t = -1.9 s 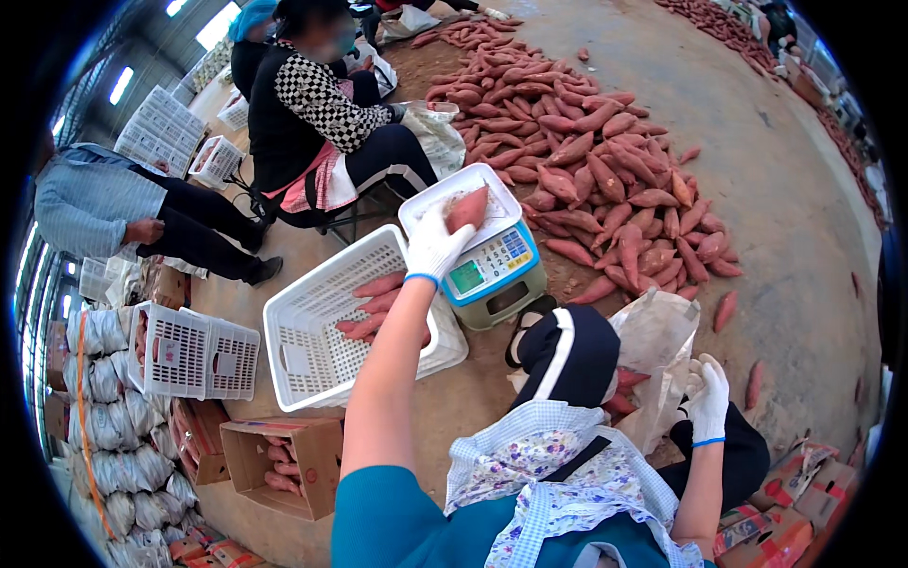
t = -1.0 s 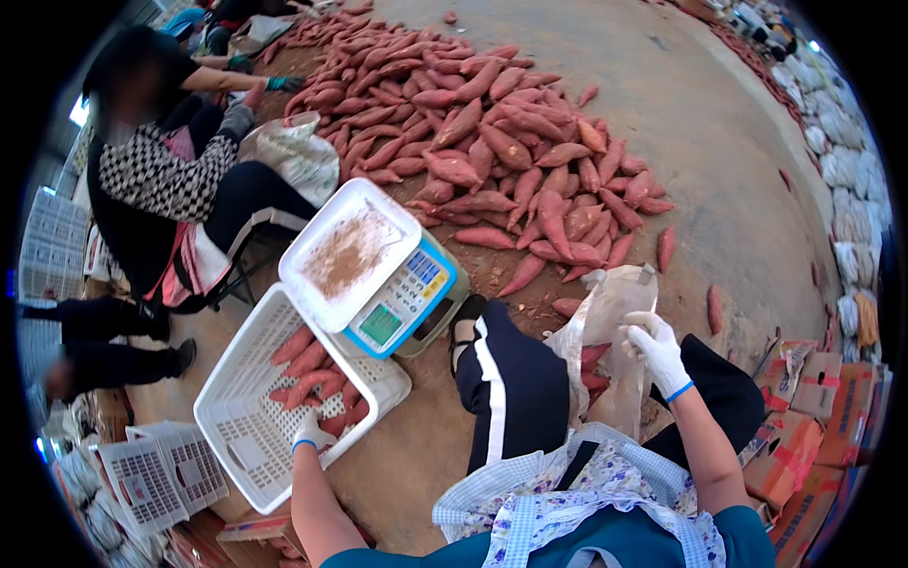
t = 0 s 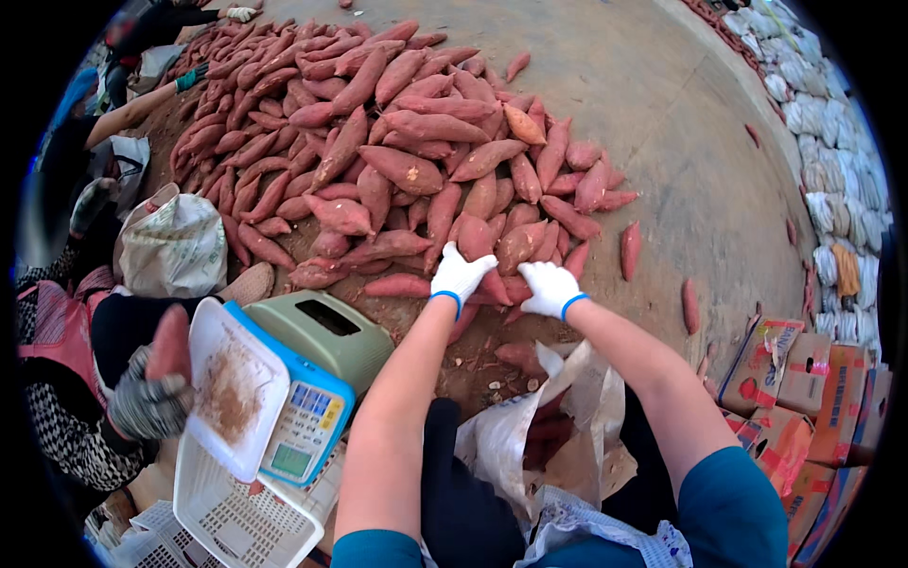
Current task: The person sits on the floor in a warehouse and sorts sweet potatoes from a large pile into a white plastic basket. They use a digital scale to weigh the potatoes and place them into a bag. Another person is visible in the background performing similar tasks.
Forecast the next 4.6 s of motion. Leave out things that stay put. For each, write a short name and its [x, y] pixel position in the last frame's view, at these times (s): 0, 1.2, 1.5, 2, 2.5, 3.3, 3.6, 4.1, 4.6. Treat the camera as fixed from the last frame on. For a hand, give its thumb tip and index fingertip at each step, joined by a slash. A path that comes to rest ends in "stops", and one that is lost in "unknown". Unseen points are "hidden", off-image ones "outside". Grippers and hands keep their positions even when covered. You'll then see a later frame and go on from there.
plump red sweet potato: [475, 239] [289, 511] [278, 515] [274, 544] stops
long thick sweet potato: [508, 290] [604, 284] [545, 323] [236, 464] [224, 376] [226, 392] [221, 492] [290, 508] hidden
left hand: [491, 261]/[446, 243] [291, 523]/[275, 503] [268, 507]/[253, 498] [212, 447]/[213, 399] [250, 399]/[201, 354] [243, 423]/[207, 381] [230, 513]/[205, 492] [290, 520]/[271, 504] [303, 542]/[290, 533]
right hand: [527, 302]/[526, 268] [622, 306]/[590, 299] [568, 352]/[537, 336] [282, 522]/[296, 511] [346, 555]/[336, 520] [362, 555]/[348, 534] [357, 566]/[338, 547] [354, 550]/[341, 522] [411, 518]/[400, 489]

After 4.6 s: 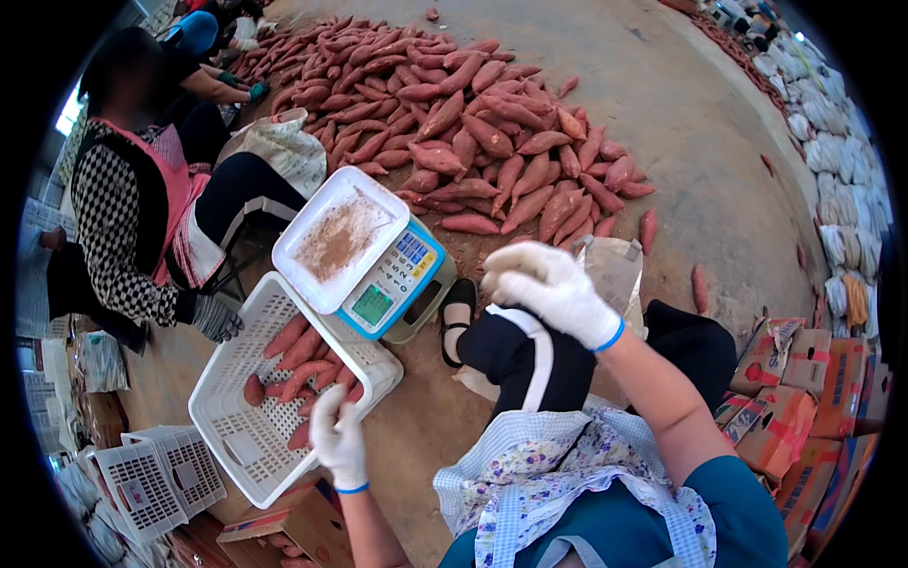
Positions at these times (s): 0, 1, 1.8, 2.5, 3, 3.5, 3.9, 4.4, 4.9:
dusty tapered sweet potato: [463, 190] [460, 190] [489, 263] [395, 284] [303, 409] [303, 404] [303, 404] [303, 404] hidden
smooth pink sweet potato: [470, 223] [470, 223] [464, 227] [552, 199] [531, 215] [418, 194] [344, 236] [335, 237] [402, 176]
left hand: [349, 404]/[340, 389] [487, 264]/[486, 260] [490, 262]/[492, 267] [434, 301]/[390, 263] [303, 399]/[301, 400] [338, 393]/[339, 403] [338, 390]/[337, 400] unknown
right hand: [505, 279]/[496, 269] [481, 208]/[484, 194] [478, 238]/[478, 220] [566, 213]/[552, 215] [550, 228]/[538, 225] [449, 228]/[448, 193] [370, 239]/[363, 208] [347, 230]/[346, 187] [418, 208]/[424, 171]

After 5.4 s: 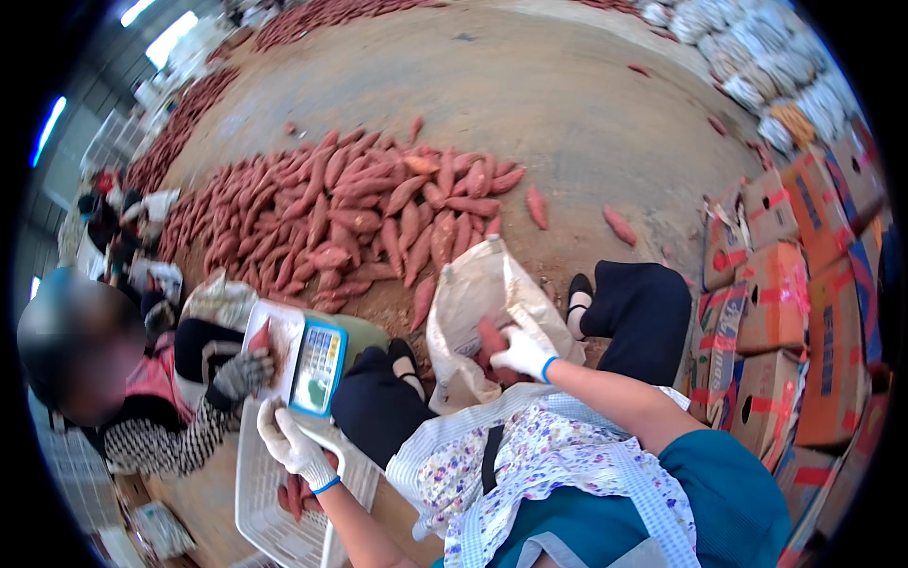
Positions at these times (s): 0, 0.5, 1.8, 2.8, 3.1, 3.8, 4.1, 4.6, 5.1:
knobby red sweet potato: hidden hidden [453, 262] [296, 469] [342, 486] hidden hidden hidden hidden
elongated pink sweet potato: hidden [484, 184] [468, 198] [493, 207] [449, 224] [268, 329] [277, 343] [278, 349] [279, 365]
left hand: [284, 414]/[276, 403] [448, 318]/[432, 288] [448, 245]/[454, 250] [306, 479]/[283, 469] [328, 484]/[308, 476] [274, 346]/[252, 331] [272, 348]/[246, 342] [257, 352]/[238, 356] [278, 390]/[256, 372]
right hand: [494, 358]/[501, 342] [552, 220]/[549, 219] [475, 205]/[478, 194] [493, 199]/[493, 195] [446, 219]/[450, 212] [380, 279]/[374, 267] [430, 268]/[426, 263] [453, 247]/[446, 244] [457, 260]/[451, 254]

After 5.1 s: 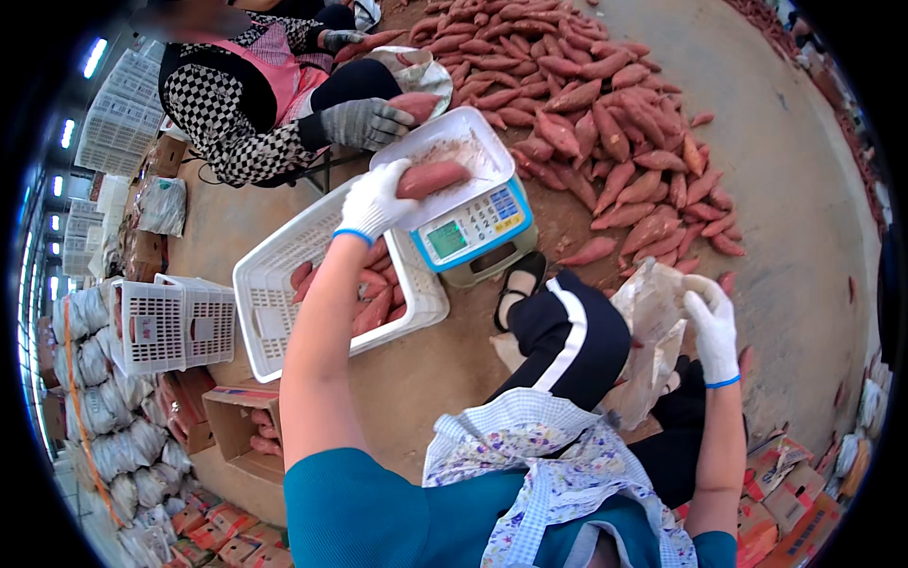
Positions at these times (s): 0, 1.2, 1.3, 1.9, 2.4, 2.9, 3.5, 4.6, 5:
white woven bag: [645, 341] [626, 346] stops
spindle-shaped sweet potato: [587, 251] [587, 251] [587, 251] [603, 243] [447, 161] [434, 178] [440, 161] [627, 345] hidden
stubby sweet potato: [618, 297] [618, 297] [618, 297] [618, 297] [616, 304] [635, 252] [746, 236] [747, 326] [711, 330]
left hand: [412, 205]/[404, 166] [576, 260]/[577, 246] [583, 261]/[582, 243] [605, 250]/[600, 230] [452, 188]/[439, 142] [411, 179]/[390, 150] [445, 183]/[434, 151] [628, 381]/[634, 371] [692, 291]/[713, 298]
right hand: [689, 296]/[685, 281] [635, 225]/[638, 226] [628, 226]/[630, 227] [627, 293]/[633, 285] [617, 324]/[628, 307] [629, 266]/[645, 256] [759, 235]/[743, 227] [756, 319]/[739, 296] [692, 322]/[730, 296]

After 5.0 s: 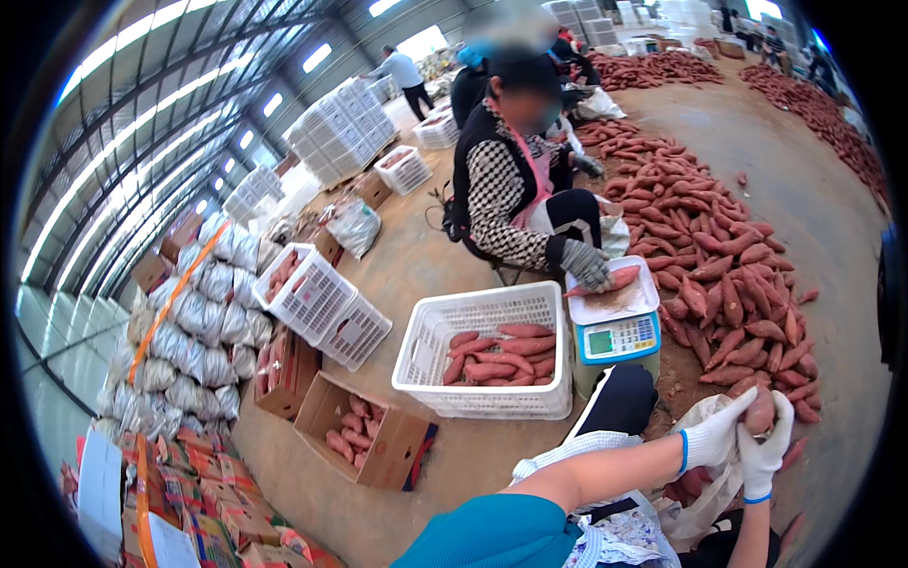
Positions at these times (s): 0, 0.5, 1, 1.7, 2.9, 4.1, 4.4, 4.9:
white woven bag: [702, 469] [691, 462] [710, 468] [695, 460] [665, 504] [680, 482] stops
stubby sweet potato: [759, 409] [527, 315] [471, 361] hidden hidden hidden hidden hidden
long pointed sweet potato: [761, 421] [761, 421] [761, 421] [761, 421] [761, 421] [751, 427] [754, 399] [728, 369]
left hand: [752, 391]/[768, 402] [514, 307]/[524, 305] [477, 354]/[480, 348] [676, 489]/[693, 475] [702, 436]/[716, 433] [689, 466]/[692, 465] [728, 410]/[743, 386] [723, 380]/[712, 375]
right hand: [750, 422]/[778, 394] [712, 432]/[724, 400] [710, 477]/[725, 463] [657, 522]/[659, 521] [719, 457]/[725, 452] [745, 426]/[742, 435] [744, 402]/[744, 410] [751, 406]/[749, 418]

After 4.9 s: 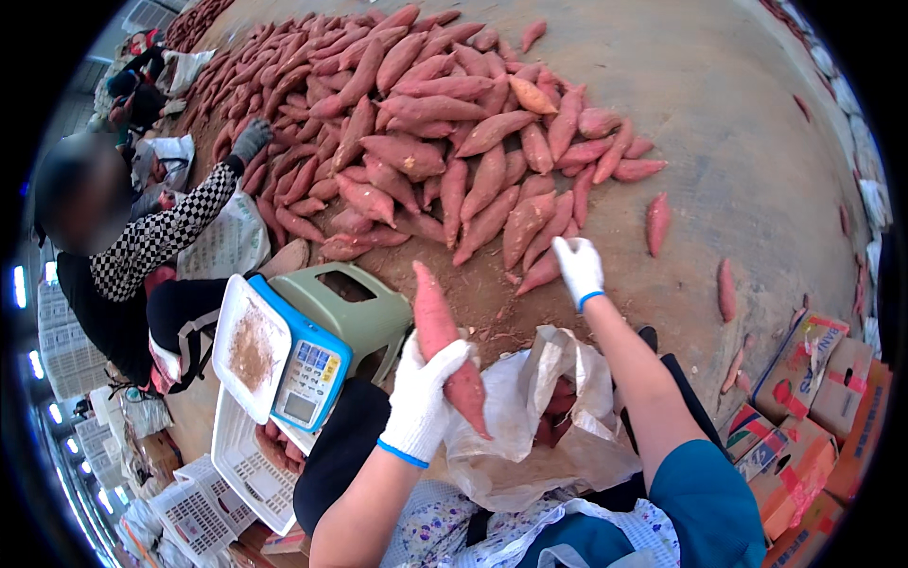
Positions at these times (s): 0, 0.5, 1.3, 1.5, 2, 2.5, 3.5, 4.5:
white woven bag: [539, 423] [539, 423] [539, 423] [539, 423] [539, 423] [539, 423] [539, 423] [554, 394]
long pointed sweet potato: [448, 345] [319, 316] [237, 385] [242, 380] [246, 358] [203, 370] [547, 465] hidden
thin-necked sweet potato: [546, 266] [554, 270] [711, 245] [722, 313] [694, 337] [670, 342] [682, 302] [264, 467]
left hand: [461, 345]/[445, 323] [396, 333]/[353, 280] [219, 349]/[203, 333] [221, 348]/[211, 333] [269, 348]/[247, 324] [242, 357]/[210, 320] [550, 422]/[545, 403] [256, 458]/[267, 451]
right hand: [554, 240]/[563, 245] [554, 252]/[562, 262] [731, 232]/[698, 222] [745, 306]/[716, 291] [714, 326]/[690, 313] [700, 330]/[667, 309] [711, 301]/[689, 271] [603, 325]/[583, 313]

